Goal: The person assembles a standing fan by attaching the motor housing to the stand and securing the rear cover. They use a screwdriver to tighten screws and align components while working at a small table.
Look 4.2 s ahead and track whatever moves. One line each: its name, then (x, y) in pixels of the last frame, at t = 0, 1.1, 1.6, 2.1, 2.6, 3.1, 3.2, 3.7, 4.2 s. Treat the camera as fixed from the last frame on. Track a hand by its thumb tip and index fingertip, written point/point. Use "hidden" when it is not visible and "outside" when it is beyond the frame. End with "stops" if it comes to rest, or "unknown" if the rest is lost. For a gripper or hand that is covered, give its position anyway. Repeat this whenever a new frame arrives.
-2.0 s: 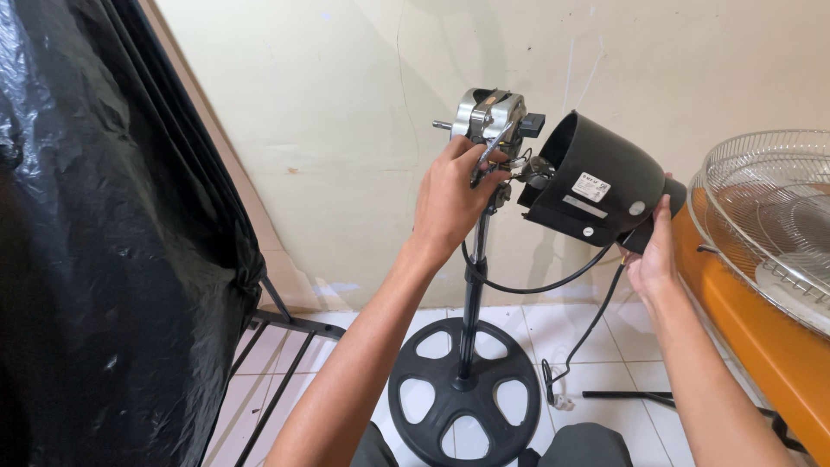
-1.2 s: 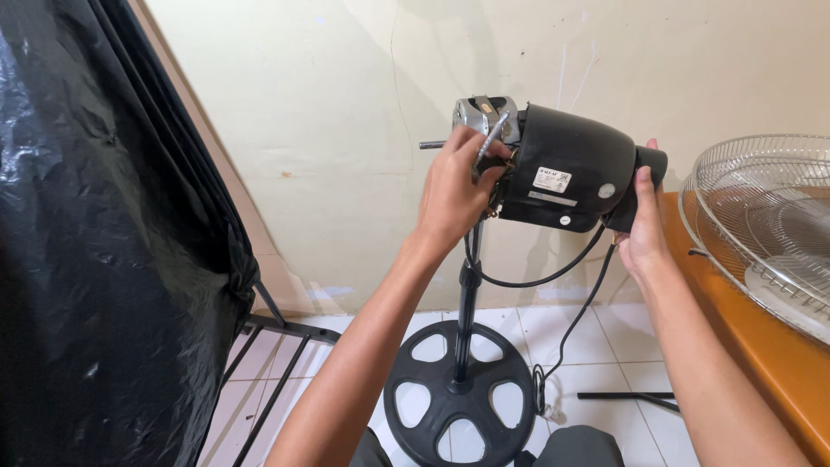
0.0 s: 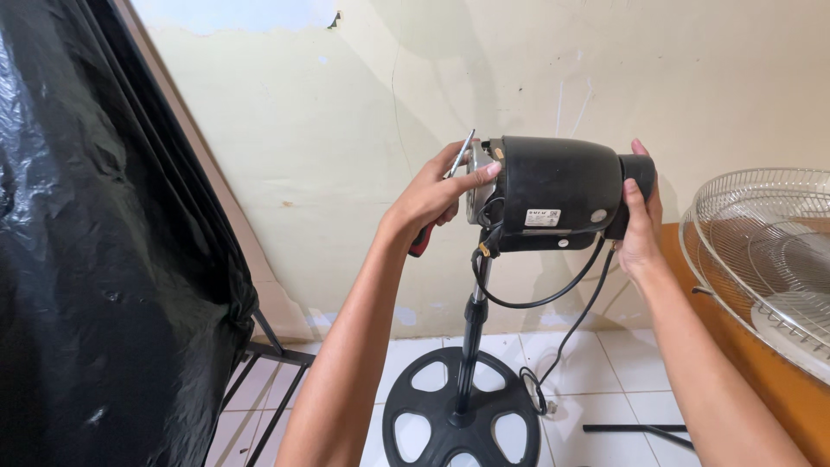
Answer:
black motor housing cover: (564, 191) (543, 191) (504, 184) (508, 190) (510, 183) (511, 194) (504, 191) (483, 175) (487, 181)
red and black screwdriver: (441, 197) (448, 216) (427, 193) (438, 169) (422, 192) (410, 219) (405, 214) (415, 217) (402, 217)
left hand: (499, 169)/(476, 147) (500, 175)/(487, 168) (460, 162)/(447, 134) (500, 173)/(455, 137) (493, 169)/(455, 177) (493, 182)/(462, 183) (485, 174)/(456, 178) (449, 146)/(428, 143) (452, 153)/(437, 182)
right hand: (628, 179)/(637, 147) (610, 179)/(625, 157) (552, 215)/(567, 168) (553, 200)/(557, 185) (591, 171)/(545, 183) (597, 196)/(567, 160) (589, 189)/(564, 156) (518, 177)/(527, 166) (533, 180)/(546, 151)

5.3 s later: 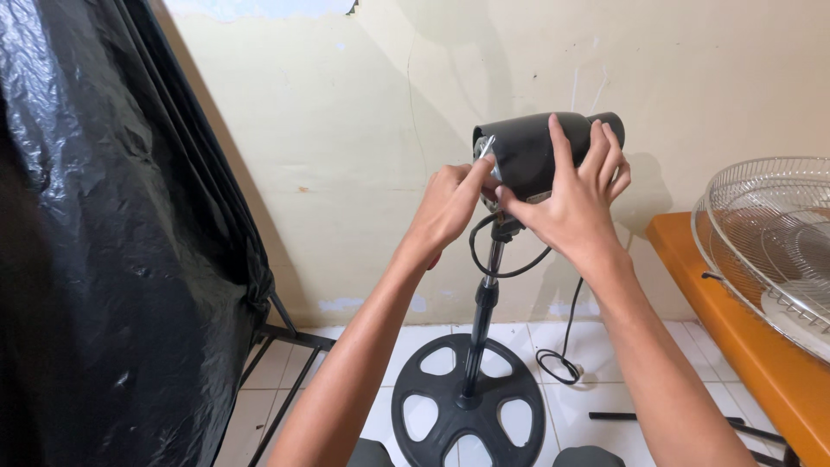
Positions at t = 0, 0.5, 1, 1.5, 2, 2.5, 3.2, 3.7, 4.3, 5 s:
black motor housing cover: (539, 153) (540, 144) (534, 135) (532, 130) (510, 133) (496, 142) (478, 153) (480, 158) (477, 166) (471, 156)
red and black screwdriver: (472, 169) (436, 172) (452, 189) (454, 171) (438, 211) (431, 209) (435, 216) (432, 220) (431, 235) (456, 235)
silver fan motor on stand: (488, 166) (496, 175) (519, 179) (527, 182) (514, 190) (533, 194) (531, 187) (535, 183) (539, 186) (532, 178)
left hand: (488, 154)/(494, 186) (479, 152)/(479, 132) (486, 137)/(488, 130) (495, 147)/(484, 142) (475, 130)/(472, 140) (492, 148)/(445, 142) (472, 144)/(426, 150) (465, 142)/(422, 159) (433, 169)/(407, 191) (468, 177)/(435, 182)
right hand: (506, 197)/(551, 122) (517, 208)/(553, 114) (538, 209)/(566, 114) (521, 208)/(557, 118) (541, 193)/(544, 128) (549, 141)/(527, 114) (519, 223)/(531, 118) (517, 212)/(545, 122) (529, 214)/(540, 133) (515, 205)/(562, 127)

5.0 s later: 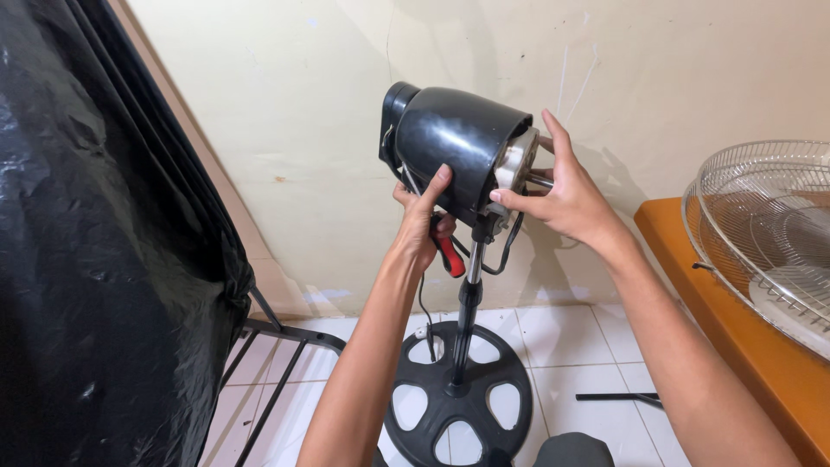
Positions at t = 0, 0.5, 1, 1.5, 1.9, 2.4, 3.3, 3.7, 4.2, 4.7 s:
black motor housing cover: (450, 145) (446, 146) (452, 141) (446, 135) (461, 132) (452, 134) (462, 135) (467, 129) (474, 134) (478, 127)
red and black screwdriver: (436, 231) (442, 234) (447, 235) (446, 224) (446, 229) (445, 227) (444, 238) (441, 227) (444, 236) (436, 186)
silver fan motor on stand: (515, 169) (513, 168) (512, 162) (510, 159) (514, 166) (517, 169) (517, 173) (513, 186) (526, 181) (521, 184)
left hand: (446, 168)/(413, 174) (438, 172)/(422, 178) (433, 169)/(442, 181) (414, 171)/(442, 188) (426, 172)/(450, 183) (422, 181)/(436, 188) (428, 180)/(447, 191) (431, 171)/(436, 166) (448, 178)/(450, 173) (486, 189)/(429, 130)
right hand: (497, 198)/(546, 113) (485, 200)/(541, 137) (478, 194)/(542, 140) (480, 193)/(545, 127) (481, 191)/(547, 105) (491, 196)/(539, 112) (503, 208)/(529, 103) (509, 139)/(516, 101) (497, 135)/(516, 102) (489, 137)/(512, 93)

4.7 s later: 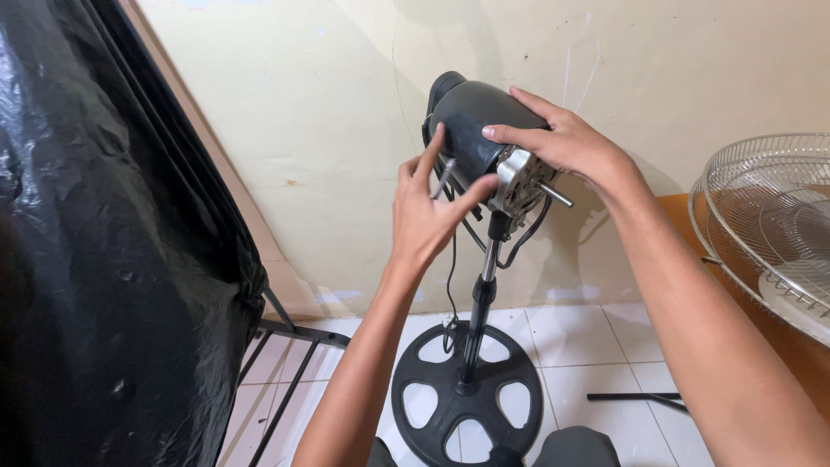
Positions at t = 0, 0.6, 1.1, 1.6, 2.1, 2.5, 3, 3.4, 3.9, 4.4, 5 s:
black motor housing cover: (480, 127) (492, 119) (501, 113) (503, 120) (503, 118) (501, 116) (491, 117) (477, 121) (489, 154) (486, 153) (486, 164)
red and black screwdriver: (440, 185) (456, 180) (458, 181) (447, 184) (451, 182) (451, 188) (437, 194) (436, 203) (456, 263) (470, 265) (366, 173)
silver fan motor on stand: (524, 182) (519, 175) (510, 171) (512, 177) (508, 178) (515, 177) (513, 176) (514, 175) (548, 196) (550, 182) hidden
left hand: (489, 187)/(432, 132) (512, 199)/(456, 107) (511, 191)/(456, 106) (496, 220)/(461, 112) (457, 202)/(455, 112) (450, 205)/(456, 112) (452, 210)/(445, 123) (454, 212)/(443, 127) (486, 238)/(493, 178) (515, 238)/(494, 170) (449, 151)/(392, 72)
right hand: (491, 136)/(514, 92) (533, 189)/(527, 96) (525, 186)/(531, 103) (533, 212)/(548, 115) (542, 199)/(554, 121) (548, 178)/(552, 110) (557, 173)/(541, 108) (555, 173)/(527, 106) (548, 176)/(534, 136) (564, 146)/(537, 119) (539, 167)/(532, 109)

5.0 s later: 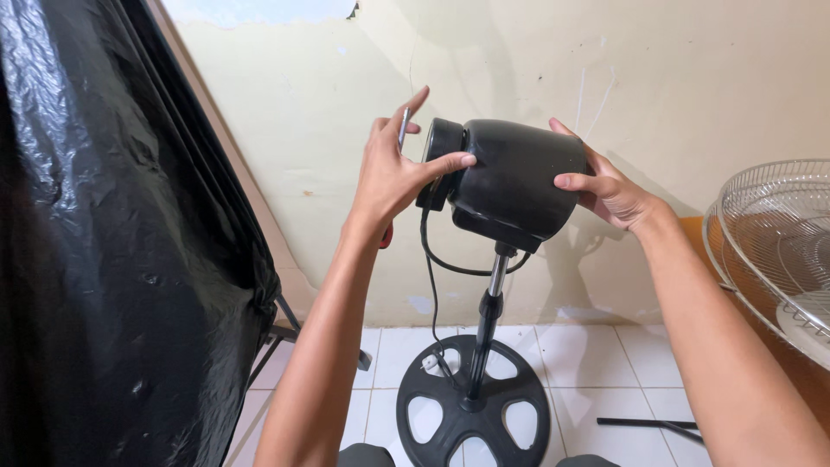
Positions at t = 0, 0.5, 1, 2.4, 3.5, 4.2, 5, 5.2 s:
black motor housing cover: (508, 178) (508, 173) (519, 174) (512, 149) (519, 146) (522, 136) stops
red and black screwdriver: (394, 182) (403, 236) (413, 218) (488, 171) (476, 171) (475, 166) (470, 170) (467, 168)
left hand: (474, 164)/(424, 89) (475, 200)/(443, 169) (487, 189)/(454, 118) (533, 165)/(516, 130) (526, 199)/(493, 128) (522, 180)/(498, 126) (520, 181)/(494, 126) (510, 182)/(492, 135)
right hand: (560, 183)/(554, 127) (563, 160)/(566, 176) (558, 168)/(563, 182) (545, 177)/(553, 149) (535, 191)/(550, 152) (532, 181)/(554, 144) (537, 190)/(552, 127) (540, 189)/(552, 128)

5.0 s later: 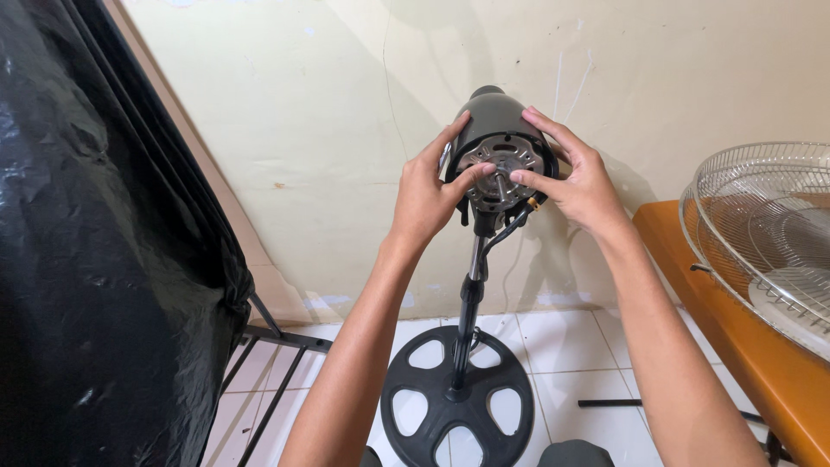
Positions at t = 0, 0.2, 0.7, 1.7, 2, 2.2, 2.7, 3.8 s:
black motor housing cover: (497, 125) (498, 126) (494, 128) (483, 151) (481, 154) (484, 167) (496, 165) (491, 160)
red and black screwdriver: (444, 160) (440, 158) (430, 206) (447, 246) (443, 210) (371, 159) (394, 179) (401, 207)
silver fan motor on stand: (499, 175) (501, 174) (505, 176) (525, 175) (537, 172) hidden hidden hidden
left hand: (495, 170)/(467, 113) (486, 171)/(465, 122) (441, 144)/(423, 139) (499, 222)/(477, 154) (470, 187)/(481, 159) (405, 146)/(389, 108) (454, 195)/(428, 148) (433, 151)/(407, 115)
right hand: (512, 179)/(525, 113) (516, 177)/(526, 114) (520, 179)/(527, 118) (550, 131)/(536, 116) (512, 149)/(526, 114) (529, 149)/(531, 102) (548, 120)/(531, 130) (547, 155)/(557, 172)

